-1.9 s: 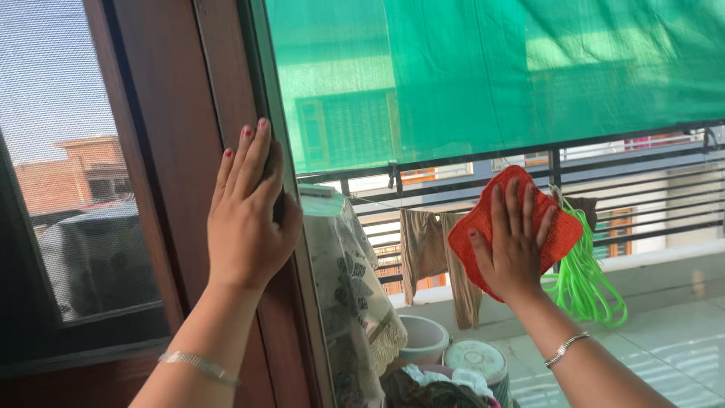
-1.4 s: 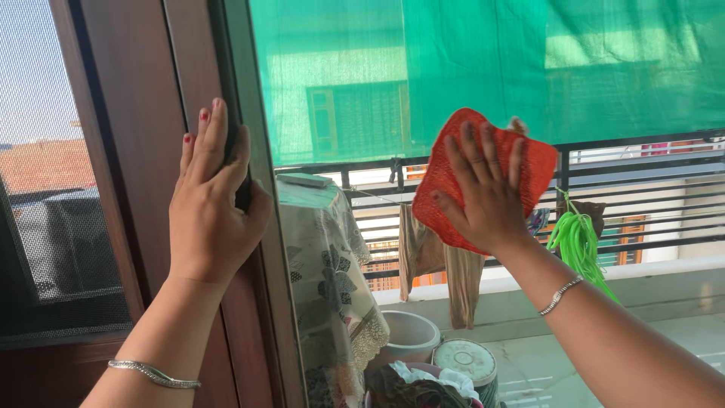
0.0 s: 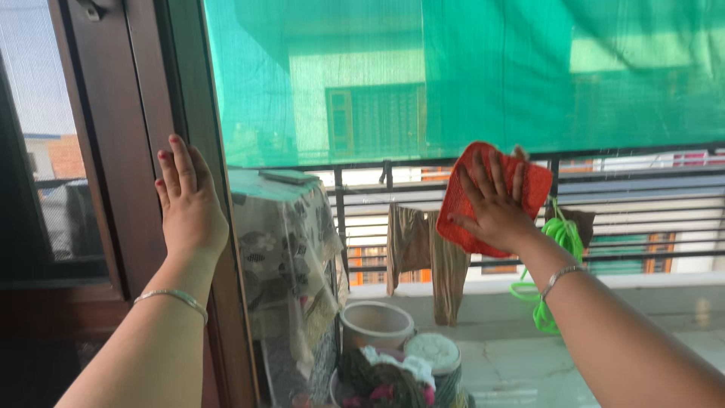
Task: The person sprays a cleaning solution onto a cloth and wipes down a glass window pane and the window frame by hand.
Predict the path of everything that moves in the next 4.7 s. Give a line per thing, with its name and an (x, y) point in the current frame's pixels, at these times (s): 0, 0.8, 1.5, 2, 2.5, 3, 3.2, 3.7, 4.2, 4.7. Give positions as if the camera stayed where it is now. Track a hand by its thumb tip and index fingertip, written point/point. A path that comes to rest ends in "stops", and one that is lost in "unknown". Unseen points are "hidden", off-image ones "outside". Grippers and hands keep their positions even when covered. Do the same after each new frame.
orange knitted cloth: (494, 199) (493, 183) (565, 135) (564, 147) (568, 151) (544, 175) (545, 181) (480, 237) (496, 215) (508, 225)
left hand: (199, 198)/(187, 144) (323, 185)/(297, 144) (397, 196)/(373, 154) (398, 232)/(375, 190) (403, 241)/(385, 197) (408, 258)/(391, 213) (408, 259)/(394, 215) (387, 278)/(370, 237) (376, 292)/(357, 255) (351, 315)/(329, 280)
right hand: (452, 217)/(462, 168) (442, 200)/(459, 148) (517, 150)/(531, 102) (520, 154)/(532, 111) (522, 156)/(541, 111) (504, 181)/(522, 139) (503, 184)/(523, 142) (443, 252)/(445, 213) (459, 223)/(463, 194) (471, 237)/(479, 202)

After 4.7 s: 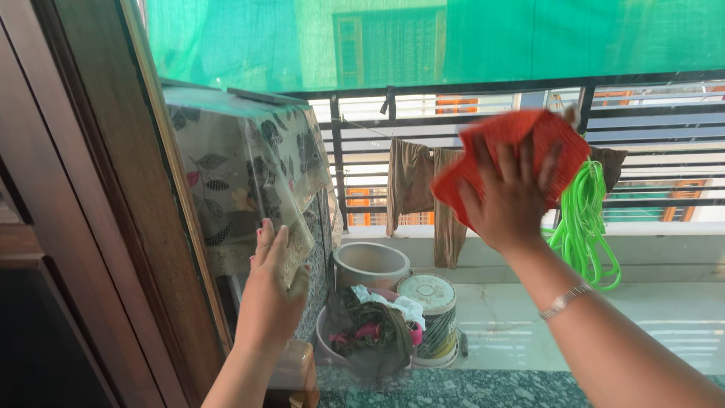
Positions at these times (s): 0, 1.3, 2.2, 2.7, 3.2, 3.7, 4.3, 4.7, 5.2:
orange knitted cloth: (511, 170) (353, 255) (283, 310) (296, 359) (361, 378) (467, 392) (461, 254) (563, 246) outside
left hand: (304, 265)/(282, 225) (266, 319)/(254, 288) (240, 333)/(233, 303) (256, 344)/(252, 318) (277, 350)/(270, 323) (310, 358)/(304, 332) (327, 332)/(319, 301) (379, 235)/(375, 194) (457, 127)/(454, 50)
right hand: (461, 183)/(477, 139) (334, 281)/(326, 245) (279, 342)/(260, 314) (298, 385)/(272, 375) (369, 397)/(338, 385) outside/(446, 400) (432, 292)/(432, 247) (496, 269)/(530, 221) (688, 171)/outside

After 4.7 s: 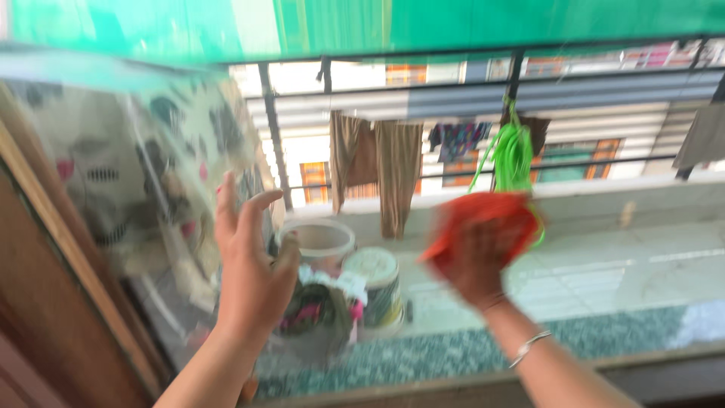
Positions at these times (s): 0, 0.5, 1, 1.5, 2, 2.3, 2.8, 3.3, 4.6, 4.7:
orange knitted cloth: (481, 232) (633, 156) (649, 57) outside (611, 36) (445, 74) (469, 153) (392, 196) (433, 240) (374, 246)
left hand: (290, 239)/(281, 195) (368, 118)/(356, 33) (360, 115)/(343, 31) (317, 66)/outside (307, 52)/outside (291, 53)/outside (280, 52)/outside (283, 53)/outside (278, 52)/outside (278, 50)/outside
right hand: (423, 260)/(451, 210) (581, 156)/(637, 119) (585, 62)/(658, 6) outside (543, 35)/outside (389, 114)/(411, 42) (415, 174)/(441, 133) (381, 223)/(373, 187) (386, 249)/(410, 210) (345, 275)/(347, 236)

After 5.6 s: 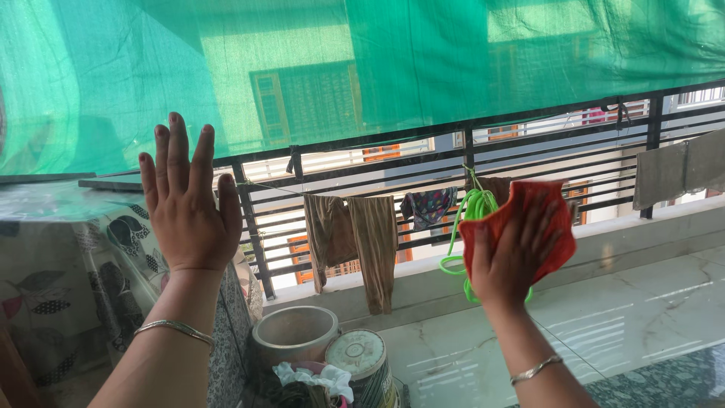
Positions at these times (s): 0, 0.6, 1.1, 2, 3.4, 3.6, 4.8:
orange knitted cloth: (519, 230) (533, 270) (511, 332) (483, 363) (455, 325) (534, 365) (515, 371)
left hand: (225, 174)/(208, 124) (232, 242)/(215, 196) (266, 388)/(252, 331) outside/(274, 394) outside outside outside
right hand: (480, 227)/(525, 193) (495, 260)/(537, 233) (462, 328)/(507, 298) (437, 353)/(480, 327) (429, 337)/(457, 295) (500, 351)/(547, 332) (484, 358)/(531, 340)

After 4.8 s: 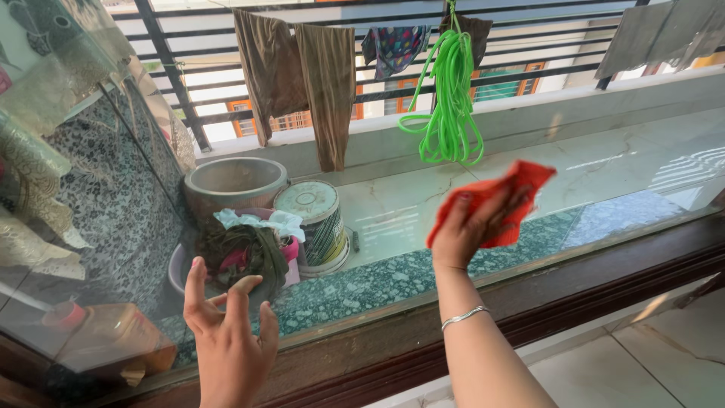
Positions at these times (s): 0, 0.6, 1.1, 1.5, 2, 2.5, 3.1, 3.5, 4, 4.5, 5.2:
orange knitted cloth: (492, 206) (404, 300) (325, 321) (459, 218) (550, 88) (535, 84) (578, 162) (579, 161) (578, 163) (573, 167) (578, 172)
left hand: (263, 307)/(254, 279) (252, 314)/(242, 293) (229, 306)/(218, 289) (255, 305)/(257, 283) (337, 170)/(339, 122) (411, 103)/(432, 29) (411, 106)/(440, 28) (429, 131)/(431, 28) (428, 143)/(432, 29) (430, 136)/(430, 31) (422, 131)/(422, 37)
right hand: (462, 194)/(514, 176) (406, 277)/(435, 287) (300, 311)/(350, 303) (432, 192)/(488, 187) (500, 104)/(558, 56) (493, 101)/(541, 45) (564, 157)/(614, 134) (562, 156)/(614, 131) (561, 159)/(614, 129) (574, 145)/(614, 134) (631, 136)/(617, 120)

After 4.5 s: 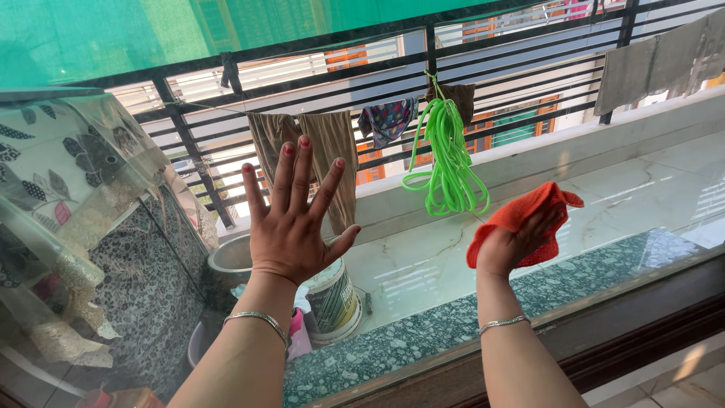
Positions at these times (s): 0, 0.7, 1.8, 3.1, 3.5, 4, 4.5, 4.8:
orange knitted cloth: (522, 227) (458, 255) outside (323, 380) outside outside outside outside
left hand: (359, 227)/(341, 159) (352, 224)/(337, 163) outside outside outside outside outside outside
right hand: (519, 208)/(554, 196) (492, 226)/(477, 215) (293, 390)/(272, 351) (344, 405)/(308, 348) (327, 396)/(322, 343) (353, 362)/(334, 368) (354, 374)/(334, 366) (350, 377)/(330, 385)

